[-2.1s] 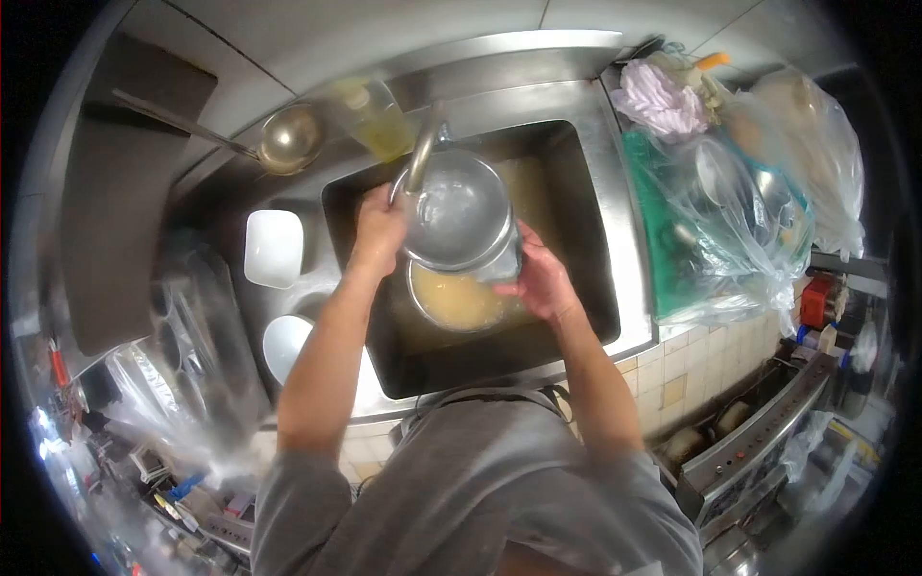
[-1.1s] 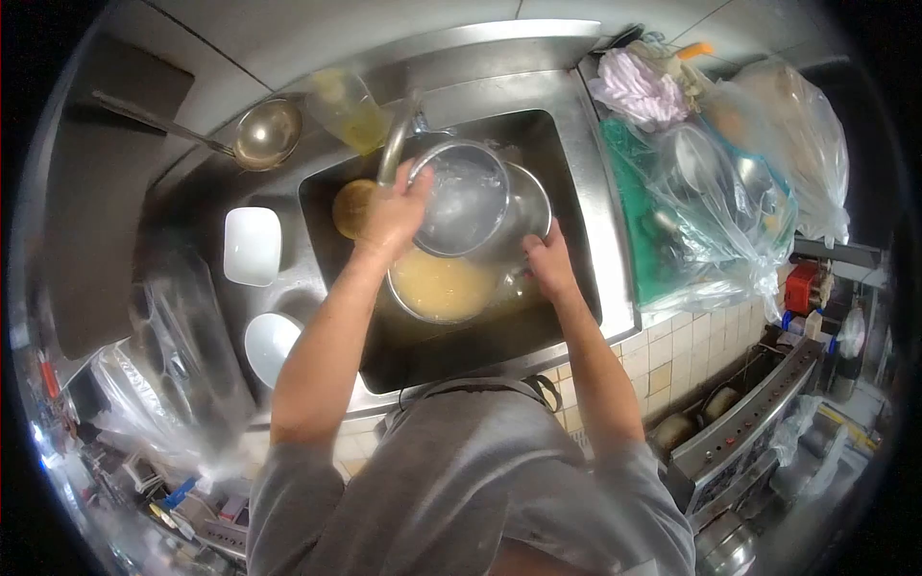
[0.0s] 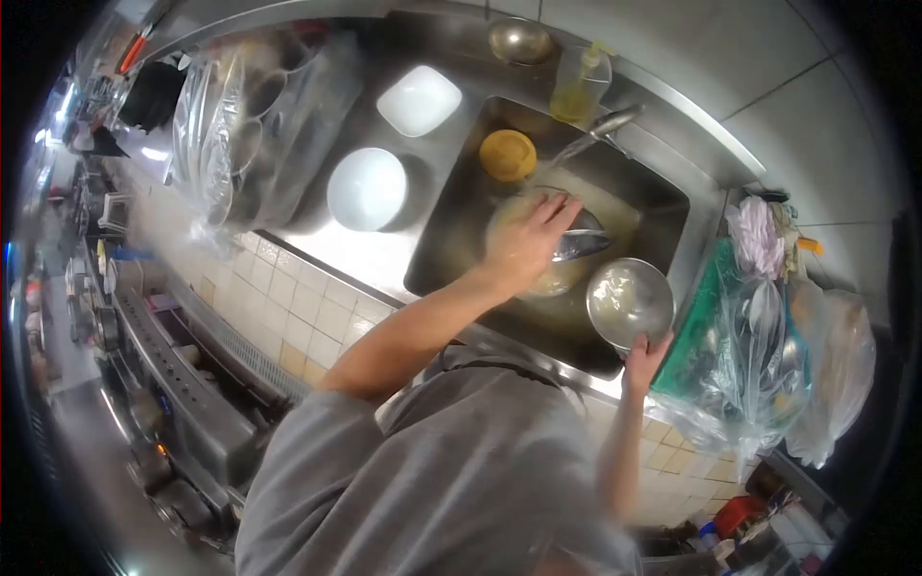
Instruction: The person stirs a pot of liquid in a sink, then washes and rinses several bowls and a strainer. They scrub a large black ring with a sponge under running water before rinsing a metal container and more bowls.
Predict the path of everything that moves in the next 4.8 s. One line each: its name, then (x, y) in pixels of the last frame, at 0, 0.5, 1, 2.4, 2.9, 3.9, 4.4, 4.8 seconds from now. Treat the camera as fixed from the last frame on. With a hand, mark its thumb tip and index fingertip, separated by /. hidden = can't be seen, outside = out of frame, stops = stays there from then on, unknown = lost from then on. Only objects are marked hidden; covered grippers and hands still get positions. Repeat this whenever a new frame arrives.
small steel bowl: (576, 235) (529, 270) (408, 287) (383, 262) stops
wider steel bowl: (630, 304) (639, 331) (622, 302) (546, 246) (573, 227) (618, 187) (602, 182) (589, 180)
green scouring sponge: hidden hidden hidden hidden (568, 204) (593, 184) (576, 166) (568, 175)
left hand: (549, 236)/(575, 202) (495, 277)/(534, 265) (369, 284)/(372, 265) (514, 234)/(521, 209) (549, 197)/(548, 178) (621, 152)/(615, 148) (588, 144)/(581, 145) (584, 147)/(572, 149)
right hand: (640, 335)/(661, 320) (654, 360)/(681, 343) (621, 334)/(646, 319) (570, 289)/(587, 270) (564, 225)/(589, 199) (593, 199)/(601, 178) (571, 176)/(577, 166) (578, 192)/(584, 176)

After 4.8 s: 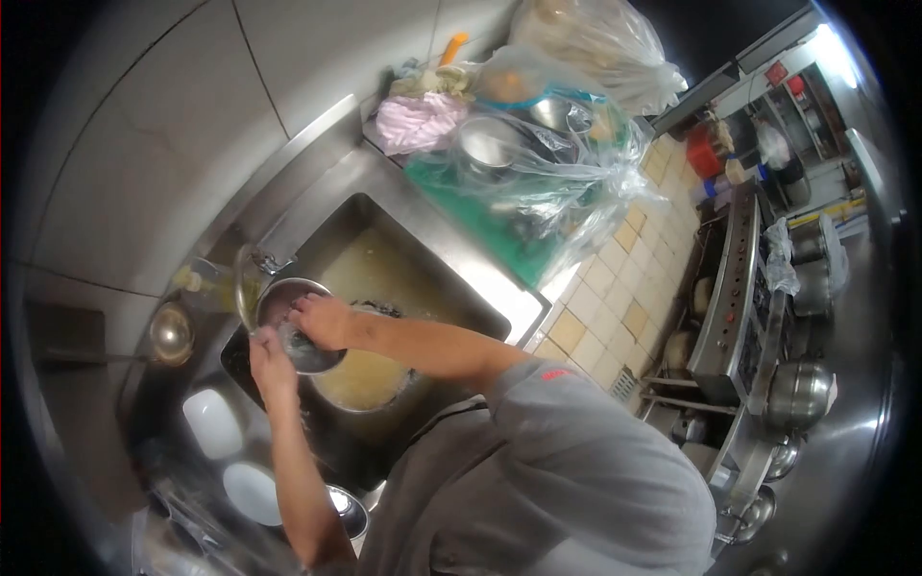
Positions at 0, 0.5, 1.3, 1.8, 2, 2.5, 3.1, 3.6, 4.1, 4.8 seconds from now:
wider steel bowl: (301, 324) (302, 320) (329, 342) (329, 338) (330, 339) (364, 340) (321, 366) (338, 358) (313, 347) (286, 306)
green scouring sponge: (295, 337) (311, 353) (323, 279) (318, 281) (355, 289) (393, 290) (328, 321) (331, 295) (384, 353) (329, 186)
left hand: (268, 326)/(271, 328) (271, 305)/(272, 312) (291, 345)/(285, 323) (283, 337)/(276, 310) (288, 352)/(271, 329) (351, 399)/(355, 388) (366, 386)/(359, 363) (355, 392)/(348, 366) (284, 327)/(291, 325) (311, 343)/(308, 329)
right hand: (312, 332)/(299, 319) (315, 377)/(302, 354) (311, 305)/(316, 270) (318, 301)/(305, 273) (348, 310)/(352, 296) (382, 300)/(383, 291) (326, 337)/(305, 309) (336, 301)/(312, 296) (374, 345)/(362, 342) (326, 188)/(314, 170)

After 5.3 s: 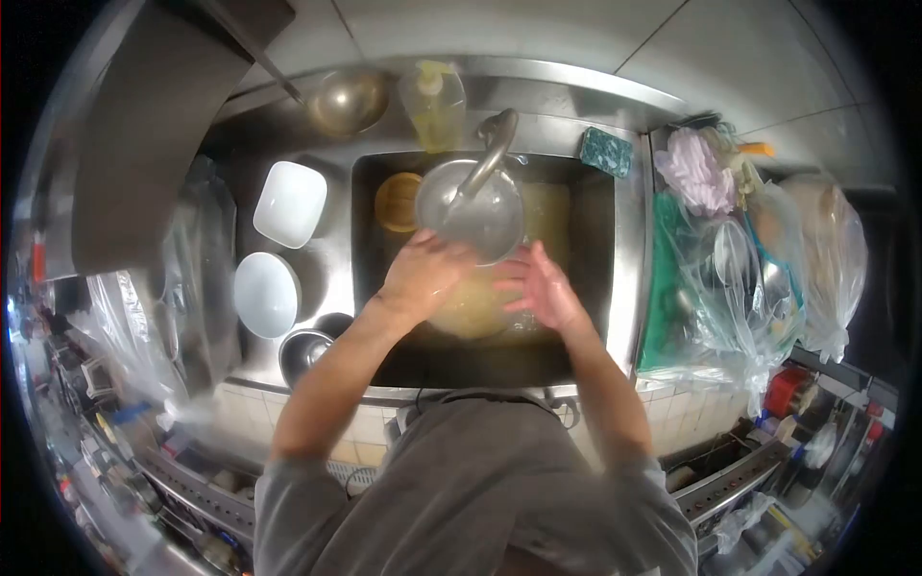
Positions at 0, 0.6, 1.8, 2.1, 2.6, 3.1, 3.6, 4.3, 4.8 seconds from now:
small steel bowl: (304, 356) (304, 356) (304, 356) (310, 376) (310, 373) stops
wider steel bowl: (470, 212) (528, 265) (522, 302) (393, 334) (311, 367) hidden hidden hidden hidden
left hand: (453, 275)/(469, 260) (480, 201)/(485, 193) (276, 378)/(240, 371) (297, 400)/(290, 389) (289, 403)/(280, 389) (375, 369)/(365, 344) (472, 307)/(470, 295) (479, 317)/(477, 306) (505, 309)/(503, 297)
right hand: (536, 243)/(504, 253) (548, 297)/(553, 271) (544, 342)/(558, 314) (423, 352)/(424, 327) (362, 372)/(369, 338) (542, 341)/(541, 329) (566, 367)/(566, 359) stops

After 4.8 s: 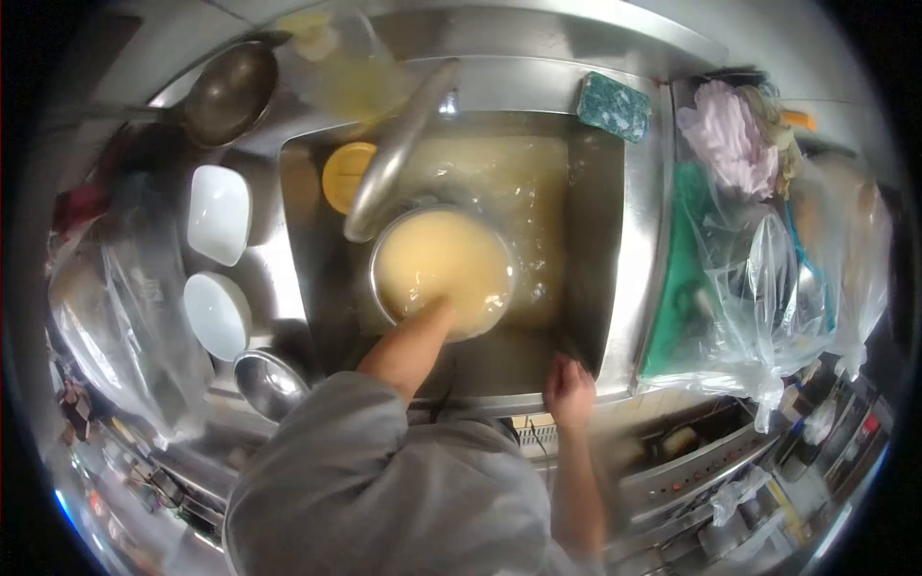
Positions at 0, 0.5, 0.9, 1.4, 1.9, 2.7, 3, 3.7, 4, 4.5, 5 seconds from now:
tall steel pot: (444, 274) (442, 273) (443, 272) (438, 287) (451, 290) (446, 269) (469, 275) (448, 273) (445, 268) (424, 287) (413, 300)
left hand: (489, 291)/(487, 275) (426, 234)/(415, 199) (383, 250)/(375, 242) (383, 273)/(378, 275) (426, 277)/(421, 267) (447, 312)/(448, 309) (439, 318)/(430, 329) (404, 312)/(403, 311) (407, 308)/(399, 328) (396, 339)/(382, 368) (380, 363)/(372, 382)
right hand: (558, 367)/(559, 358) (505, 298)/(513, 285) (489, 295)/(499, 291) (494, 319)/(502, 314) (490, 317)/(503, 309) (479, 278)/(484, 264) (570, 278)/(576, 273) (515, 263)/(529, 255) (507, 272)/(514, 270) (472, 262)/(488, 249) (520, 266)/(545, 245)

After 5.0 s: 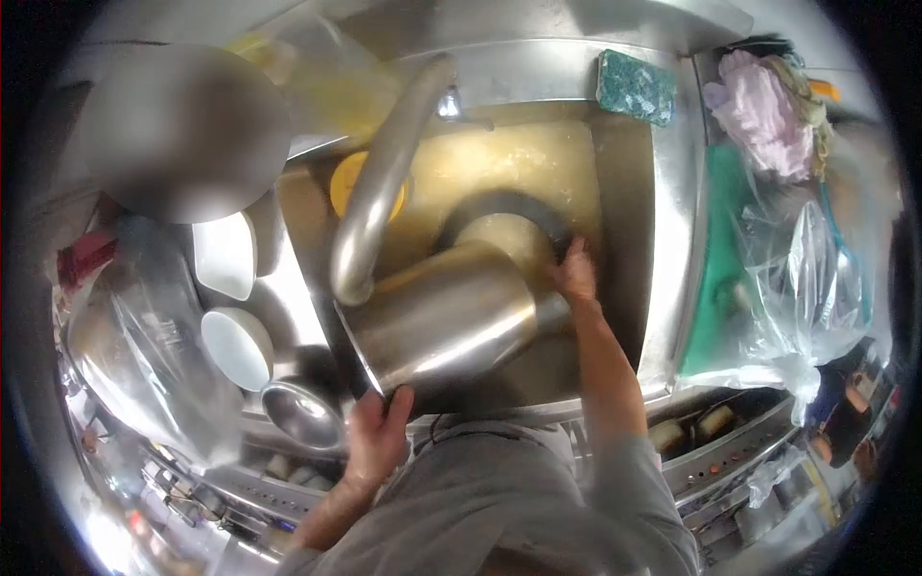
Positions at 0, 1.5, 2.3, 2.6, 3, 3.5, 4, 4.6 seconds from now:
tall steel pot: (436, 320) (464, 390) (476, 384) (478, 417) (412, 410) (387, 401) stops
large black ring: (507, 252) (677, 313) (746, 318) (760, 342) (695, 306) (591, 302) (439, 369) (414, 366)
left hand: (406, 392)/(400, 410) (448, 365)/(444, 374) (443, 358)/(468, 343) (433, 359)/(470, 351) (501, 397)/(491, 388) (450, 393)/(421, 347) (374, 415)/(287, 336) (330, 393)/(270, 343)
right hand: (548, 263)/(572, 239) (765, 358)/(794, 352) (801, 409)/(829, 403) (801, 417)/(830, 409) (770, 364)/(798, 353) (694, 331)/(714, 326) (563, 321)/(575, 310) (574, 119)/(589, 85)

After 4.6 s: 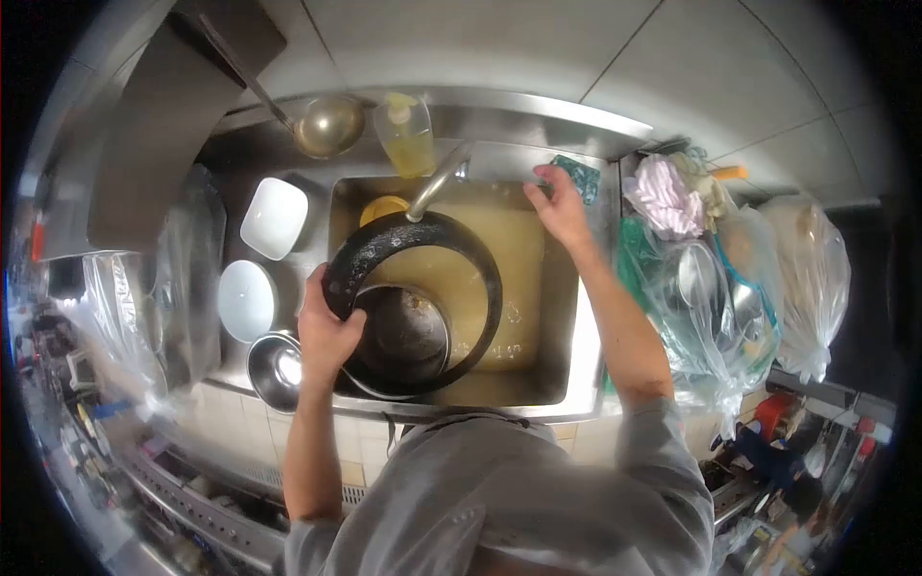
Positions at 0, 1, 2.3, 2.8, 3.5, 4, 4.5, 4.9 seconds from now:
green scouring sponge: (578, 177) (569, 179) (486, 237) (539, 263) (413, 238) (441, 264) (500, 275) (516, 235)
large black ring: (413, 301) (457, 270) (451, 299) (477, 323) (425, 332) (456, 326) (505, 314) (502, 305)
left hand: (350, 308)/(324, 261) (448, 243)/(442, 184) (439, 291)/(420, 222) (446, 320)/(435, 253) (410, 327)/(380, 299) (455, 349)/(458, 327) (504, 345)/(515, 319) (499, 365)/(509, 339)
right hand: (527, 186)/(540, 171) (573, 205)/(581, 170) (503, 252)/(496, 231) (564, 270)/(553, 239) (422, 241)/(413, 220) (457, 264)/(453, 236) (528, 277)/(521, 241) (541, 229)/(522, 209)

